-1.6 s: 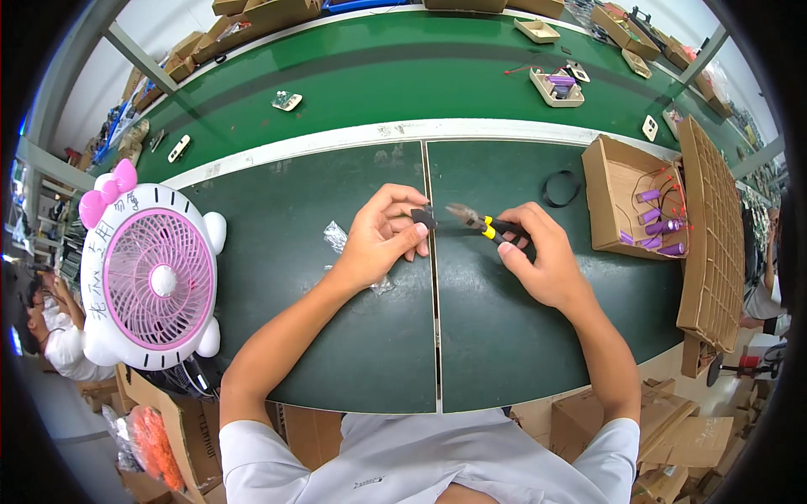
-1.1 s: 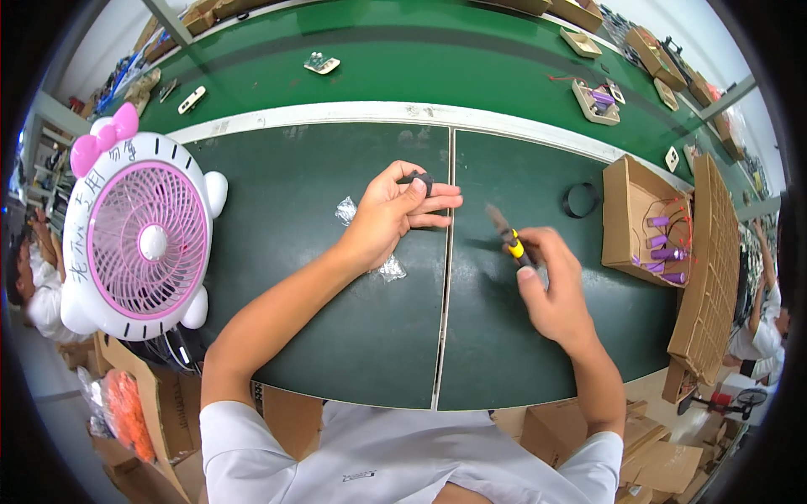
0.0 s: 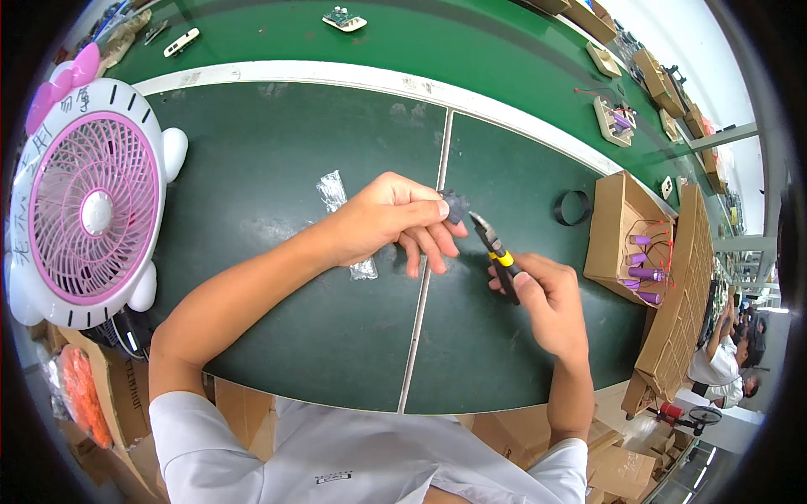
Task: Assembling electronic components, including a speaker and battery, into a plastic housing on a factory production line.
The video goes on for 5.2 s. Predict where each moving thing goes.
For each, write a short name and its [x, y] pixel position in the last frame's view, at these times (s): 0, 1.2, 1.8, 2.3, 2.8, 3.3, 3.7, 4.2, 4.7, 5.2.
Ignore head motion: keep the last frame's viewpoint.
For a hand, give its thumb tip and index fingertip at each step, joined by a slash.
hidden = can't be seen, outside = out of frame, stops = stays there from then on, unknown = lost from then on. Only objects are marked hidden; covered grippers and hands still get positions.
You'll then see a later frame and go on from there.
small black piece: [455, 207] [459, 217] [462, 218] [462, 221] [459, 218] [457, 215] [457, 224] [459, 224] [457, 218] [453, 210]
left hand: [445, 205]/[455, 232] [455, 218]/[463, 241] [454, 213]/[460, 240] [453, 220]/[458, 243] [452, 210]/[455, 243] [444, 211]/[450, 240] [450, 221]/[450, 248] [451, 222]/[451, 249] [447, 211]/[450, 241] [443, 203]/[449, 228]
right hand: [516, 277]/[503, 262] [510, 273]/[493, 269] [504, 274]/[491, 281] [504, 284]/[486, 279] [503, 291]/[483, 282] [507, 295]/[484, 282] [506, 291]/[488, 280] [503, 287]/[487, 289] [498, 280]/[480, 283] [507, 289]/[484, 277]

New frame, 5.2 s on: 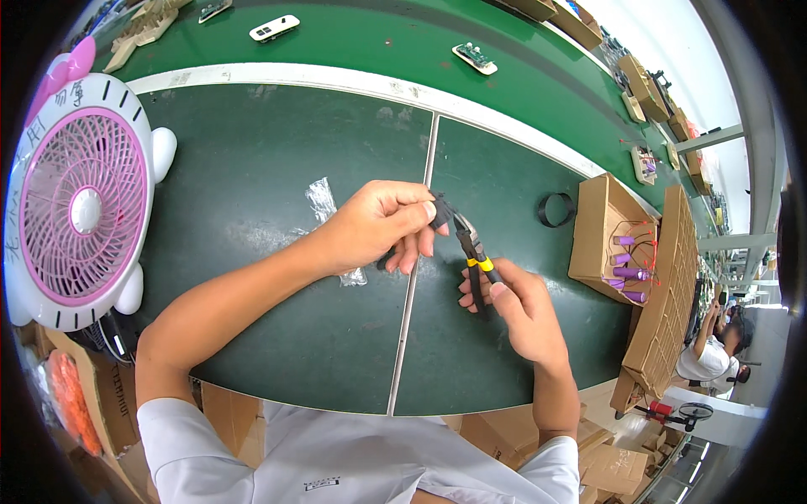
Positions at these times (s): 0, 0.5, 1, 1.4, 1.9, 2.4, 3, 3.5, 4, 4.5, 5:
cutting pliers with black and yellow handles: [478, 261] [481, 263] [479, 263] [479, 264] [478, 263] [473, 261] [487, 247] [491, 236] [479, 243] [473, 245] [465, 244]
small black piece: [440, 212] [443, 218] [443, 224] [443, 224] [444, 224] [444, 220] [423, 201] [407, 188] [415, 200] [419, 217] [413, 216]
left hand: [429, 205]/[436, 229] [433, 216]/[437, 243] [434, 217]/[434, 248] [436, 219]/[434, 248] [437, 220]/[435, 249] [435, 215]/[437, 242] [416, 197]/[419, 208] [402, 183]/[411, 171] [410, 200]/[428, 179] [416, 222]/[427, 187] [421, 227]/[424, 199]
right hand: [493, 289]/[470, 278] [496, 291]/[477, 273] [493, 291]/[478, 274] [493, 290]/[478, 274] [490, 287]/[476, 281] [487, 279]/[468, 281] [499, 275]/[504, 244] [503, 264]/[512, 230] [487, 273]/[507, 227] [482, 274]/[507, 225] [476, 274]/[501, 226]

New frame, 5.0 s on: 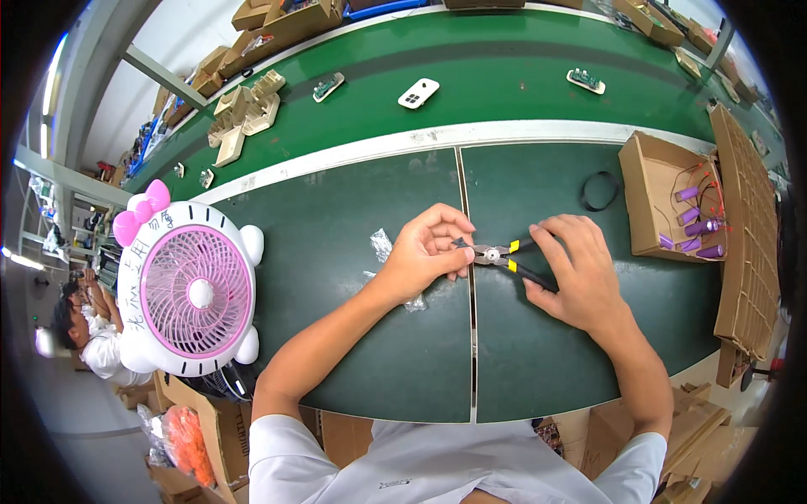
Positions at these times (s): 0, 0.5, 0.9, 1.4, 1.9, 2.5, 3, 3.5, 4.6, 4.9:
cutting pliers with black and yellow handles: [513, 256] [515, 253] [562, 214] [551, 215] [558, 232] stops
small black piece: [462, 244] [460, 236] hidden hidden hidden hidden hidden hidden [340, 265] [340, 265]
beige plastic housing: hidden hidden hidden hidden [278, 102] [524, 304] [520, 309] [539, 293] [546, 306] [544, 336]
round black speaker: hidden hidden hidden hidden hidden hidden hidden [752, 301] [543, 325] [542, 341]
left hand: [471, 252]/[468, 227] [468, 240]/[451, 221] [425, 207]/[433, 200] [289, 189]/[289, 178] [293, 98]/[287, 99] [474, 293]/[499, 302] [463, 284]/[479, 273] [606, 333]/[613, 316] [525, 351]/[531, 279] [518, 376]/[535, 303]
right hand: [534, 280]/[537, 230] [533, 280]/[541, 231] [571, 247]/[588, 199] [560, 238]/[575, 200] [593, 281]/[626, 239] [777, 241]/[776, 233] [762, 163]/[764, 173] unknown

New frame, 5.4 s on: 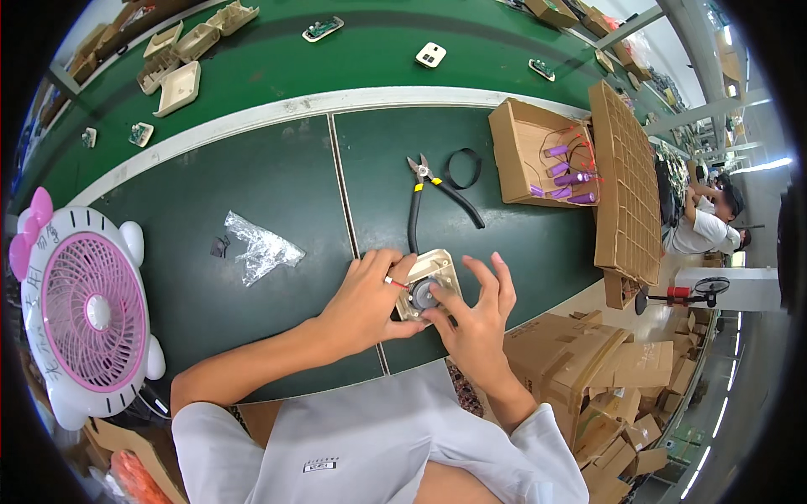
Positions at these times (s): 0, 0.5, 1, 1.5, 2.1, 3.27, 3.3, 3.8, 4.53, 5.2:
beige plastic housing: [427, 286] [420, 333] [421, 331] [421, 331] [415, 325] [439, 213] [436, 175] [439, 47] stops
round black speaker: [426, 294] [420, 334] [420, 334] [420, 334] [420, 334] [440, 222] [439, 183] [442, 52] stops
purple battery with wires: hidden hidden [561, 133] [543, 253] [429, 341] [447, 218] [446, 177] [444, 41] stops
beige plastic housing: [235, 16] [235, 16] [235, 16] [235, 16] [235, 16] [235, 16] [235, 16] outside [404, 271] [445, 288]
left hand: [418, 327]/[417, 258] [377, 358]/[397, 294] [363, 301]/[380, 270] [414, 393]/[421, 381] [402, 367]/[394, 349] [417, 254]/[433, 189] [420, 216]/[433, 147] outside [411, 323]/[411, 300] [436, 297]/[438, 263]
right hand: [431, 310]/[434, 289] [527, 177]/[527, 179] [559, 140]/[560, 130] [535, 255]/[538, 227] [429, 345]/[445, 329] [499, 271]/[505, 266] [505, 270]/[510, 267] [549, 282]/[548, 282] [656, 193]/[663, 186] [670, 129]/[669, 129]

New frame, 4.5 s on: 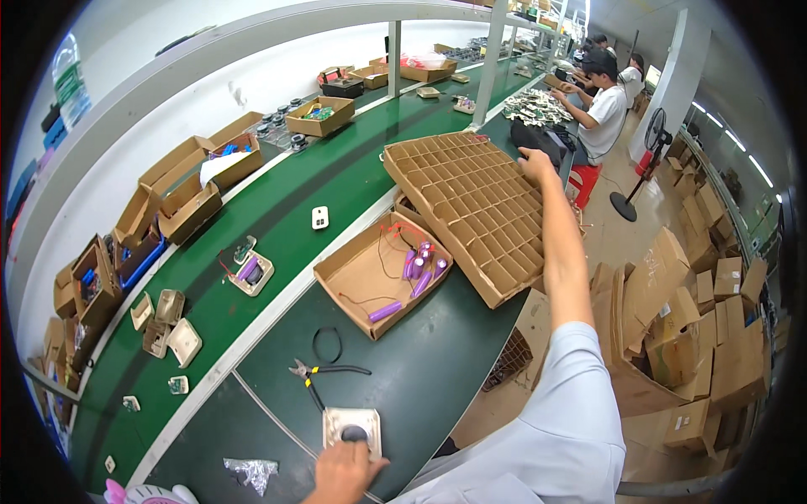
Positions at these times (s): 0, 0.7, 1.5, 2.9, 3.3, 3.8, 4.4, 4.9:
beige plastic housing: [352, 432] [341, 439] [328, 455] [335, 445] [339, 450] [349, 443] [369, 435] [360, 438]
round black speaker: hidden [465, 104] [423, 393] [378, 433] stops
left hand: [379, 463]/[360, 452] [362, 445]/[345, 425] [382, 459]/[366, 414] [394, 456]/[367, 415] [399, 455]/[370, 412] [400, 456]/[374, 413] [394, 456]/[373, 422] [395, 456]/[382, 423]
right hand: [515, 159]/[516, 145] [476, 97]/[477, 97] [419, 394]/[414, 365] [406, 430]/[381, 419] [409, 431]/[382, 417] [412, 442]/[388, 425] [407, 258]/[406, 255] [440, 376]/[435, 367]

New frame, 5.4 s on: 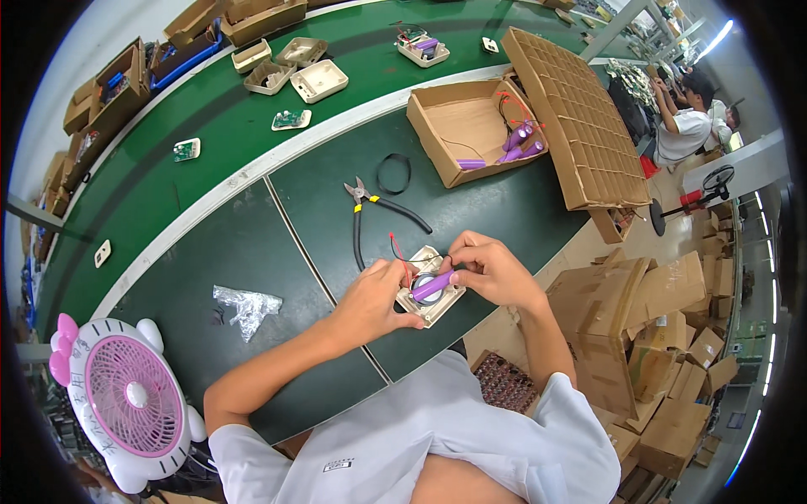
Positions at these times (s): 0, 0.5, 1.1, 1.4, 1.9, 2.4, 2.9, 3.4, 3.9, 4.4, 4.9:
beige plastic housing: [430, 286] [433, 288] [440, 284] [348, 194] [258, 119] stops
round black speaker: [427, 290] [427, 290] [427, 290] [336, 203] [260, 122] stops
purple battery with wires: [432, 286] [435, 290] [440, 283] [343, 192] [255, 113] stops
beige plastic housing: [269, 78] [269, 78] [269, 78] [269, 78] [269, 78] [287, 80] [343, 219] [397, 283] [438, 291] [439, 275] [442, 277]
round black speaker: hidden hidden hidden hidden hidden hidden [631, 49] [480, 263] [480, 276] [431, 285] [429, 285]
left hand: [420, 325]/[407, 281] [422, 326]/[401, 272] [436, 341]/[408, 267] [342, 242]/[298, 187] [158, 164]/[135, 162] [328, 86]/[325, 66] [373, 239]/[375, 214] [382, 301]/[387, 280] [397, 321]/[406, 264] [419, 317]/[398, 266] [422, 319]/[402, 269]
right hand: [453, 280]/[445, 269] [448, 280]/[443, 272] [421, 260]/[419, 237] [457, 234]/[459, 215] [631, 89]/[632, 90] [594, 79]/[597, 81] [645, 41]/[633, 40] [464, 261]/[485, 213] [484, 295]/[478, 259] [441, 306]/[435, 268] [438, 302]/[433, 271]

